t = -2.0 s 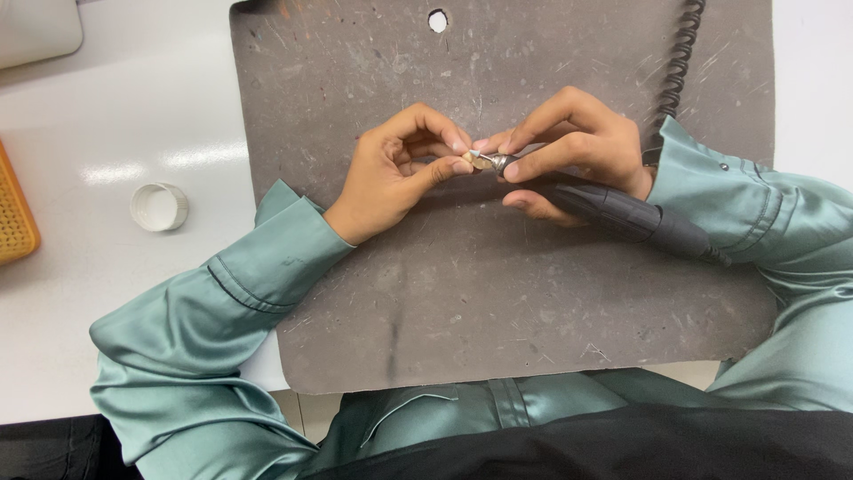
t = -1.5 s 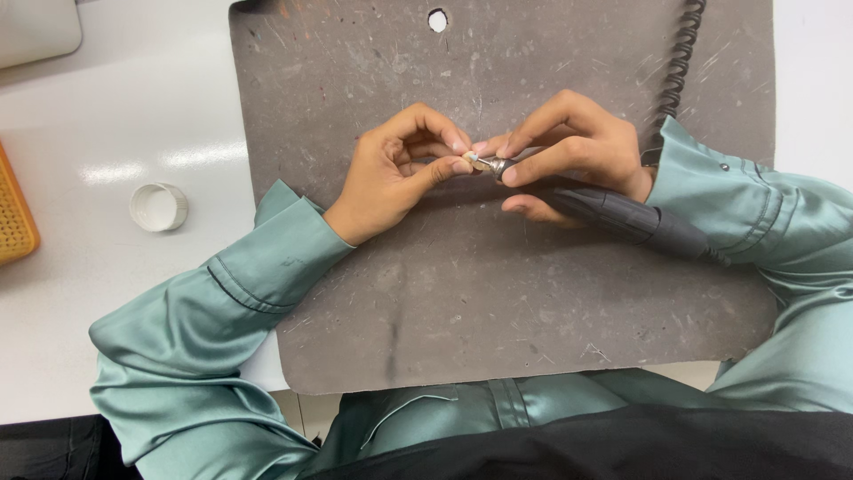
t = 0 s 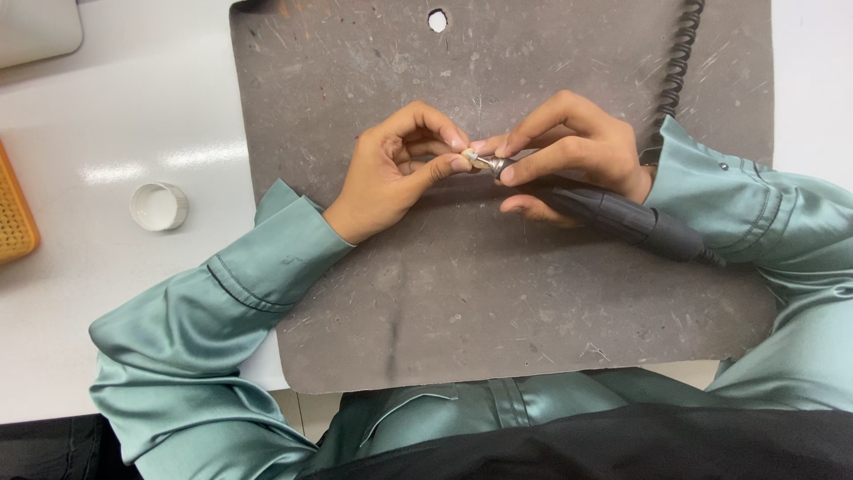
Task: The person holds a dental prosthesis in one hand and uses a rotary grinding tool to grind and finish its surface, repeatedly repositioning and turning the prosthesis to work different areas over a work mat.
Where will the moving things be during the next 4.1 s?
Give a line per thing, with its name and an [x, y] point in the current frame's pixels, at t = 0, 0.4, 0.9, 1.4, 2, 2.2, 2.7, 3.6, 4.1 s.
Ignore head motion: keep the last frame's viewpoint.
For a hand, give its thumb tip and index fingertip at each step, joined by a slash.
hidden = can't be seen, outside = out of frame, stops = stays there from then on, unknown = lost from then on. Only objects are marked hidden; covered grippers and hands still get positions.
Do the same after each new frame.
small beige dental bridge: [471, 157] [470, 150] [469, 145] [468, 141] stops
black rotary grinding handpiece: [604, 209] [610, 206] [606, 204] [606, 190] [614, 187] [613, 189] [613, 193] [601, 203] [611, 189]
left hand: [457, 161]/[454, 146] [460, 158]/[455, 140] [460, 159]/[457, 131] [460, 159]/[465, 127] [456, 162]/[446, 143] [457, 165]/[449, 145] [465, 170]/[463, 144] [453, 145]/[457, 144] [453, 136]/[461, 133]
right hand: [506, 206]/[508, 171] [519, 216]/[522, 166] [515, 209]/[517, 159] [508, 200]/[507, 140] [508, 194]/[510, 125] [508, 196]/[511, 126] [507, 206]/[507, 135] [510, 213]/[512, 159] [520, 193]/[516, 127]

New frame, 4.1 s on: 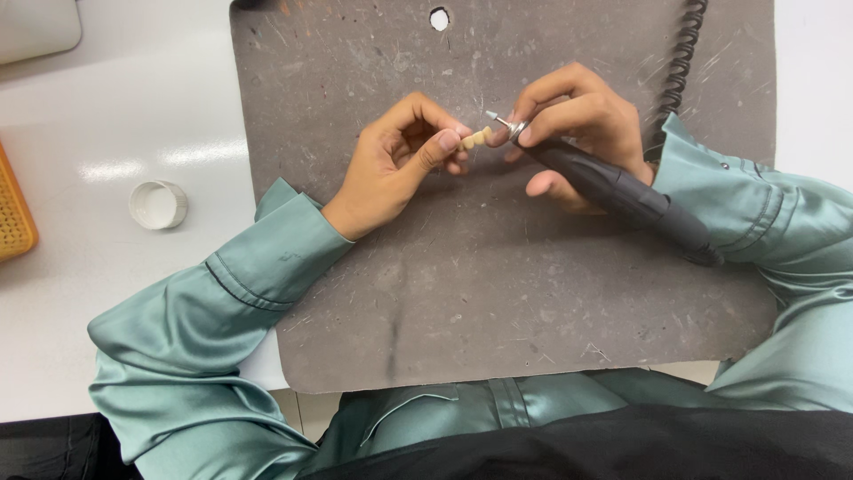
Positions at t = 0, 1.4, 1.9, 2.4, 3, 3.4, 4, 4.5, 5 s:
small beige dental bridge: [476, 139] [486, 163] [489, 167] [485, 164] [488, 167] [488, 167] [485, 171] stops
black rotary grinding handpiece: [613, 189] [616, 156] [613, 162] [616, 158] [617, 160] [620, 157] [614, 159] stops
left hand: [454, 135]/[463, 132] [471, 180]/[468, 156] [471, 177]/[477, 160] [470, 181]/[464, 162] [465, 176]/[463, 155] [469, 178]/[475, 158] [474, 183]/[477, 161] [474, 188]/[478, 164] [472, 184]/[461, 161]
right hand: [521, 192]/[518, 127] [512, 169]/[525, 134] [508, 177]/[520, 140] [515, 166]/[529, 133] stops

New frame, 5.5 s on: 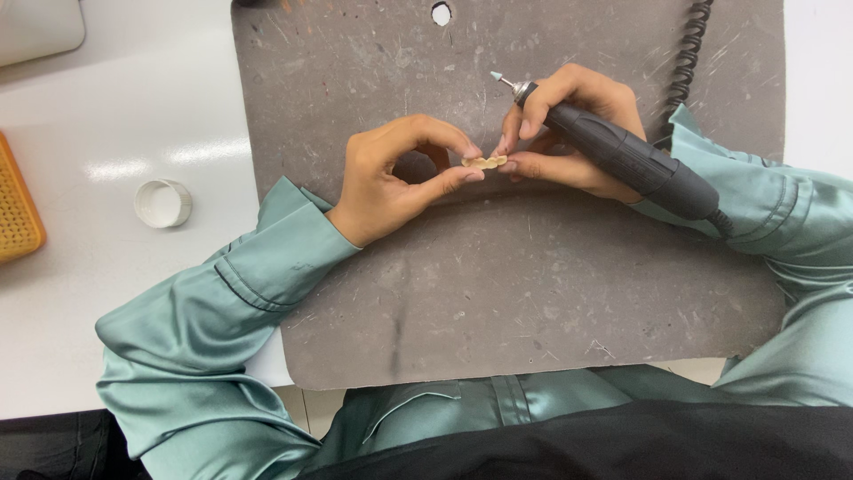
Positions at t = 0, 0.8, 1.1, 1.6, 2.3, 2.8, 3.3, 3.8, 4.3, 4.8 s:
black rotary grinding handpiece: [617, 149] [616, 147] [616, 147] [615, 143] [619, 136] stops

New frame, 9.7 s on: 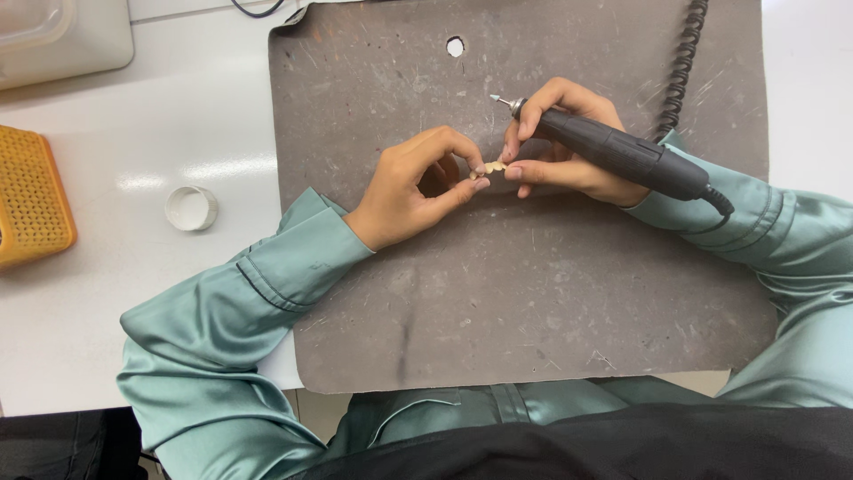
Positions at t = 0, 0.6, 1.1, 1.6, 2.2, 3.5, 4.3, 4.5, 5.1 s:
black rotary grinding handpiece: [609, 147] [607, 150] [604, 151] [603, 148] [604, 150] [606, 196] [607, 194] [604, 193] [611, 183]
left hand: [481, 185]/[475, 168] [479, 184]/[471, 166] [478, 187]/[470, 169] [479, 182]/[469, 166] [480, 182]/[472, 164] [478, 168]/[463, 153] stops
right hand: [511, 169]/[518, 130] [504, 173]/[515, 133] [499, 174]/[507, 136] [499, 170]/[507, 132] [503, 174]/[509, 139] [520, 214]/[500, 182] [527, 206]/[508, 180] [526, 205]/[507, 178] [519, 192]/[500, 168]

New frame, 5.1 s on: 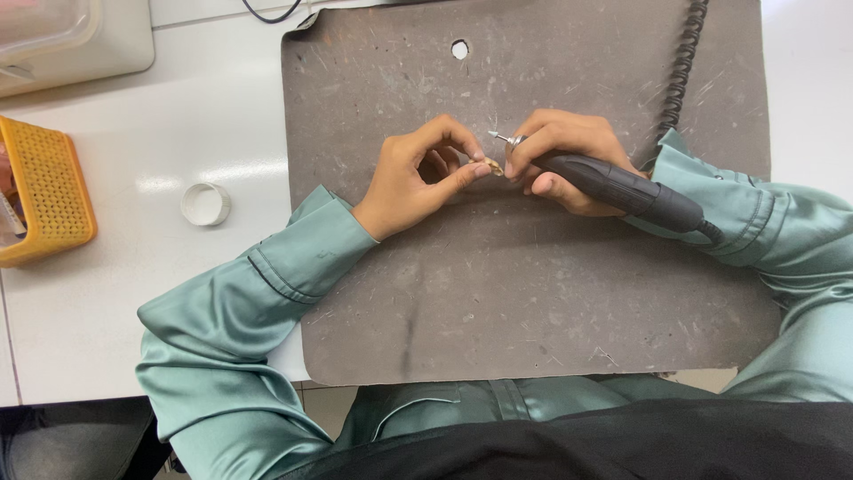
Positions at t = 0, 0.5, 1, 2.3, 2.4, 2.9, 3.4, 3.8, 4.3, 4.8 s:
small beige dental bridge: [492, 165] [494, 167] [490, 167] [505, 146] [506, 143] [506, 142] [503, 140] [508, 138] stops
black rotary grinding handpiece: [613, 183] [612, 183] [609, 182] [620, 151] stops
left hand: [485, 172]/[472, 158] [486, 172]/[473, 158] [486, 173]/[473, 158] [499, 151]/[478, 135] [498, 150]/[480, 135] [498, 149]/[476, 135] [500, 145]/[478, 131] [509, 141]/[486, 127] [508, 142]/[490, 130] [509, 144]/[492, 131]
right hand: [522, 191]/[503, 169] [529, 187]/[511, 168] [523, 188]/[502, 170] [544, 127]/[518, 119] [542, 132]/[516, 120] [542, 132]/[516, 122] [543, 123]/[515, 114] [538, 115]/[514, 106] [536, 115]/[511, 108] [539, 120]/[509, 113]

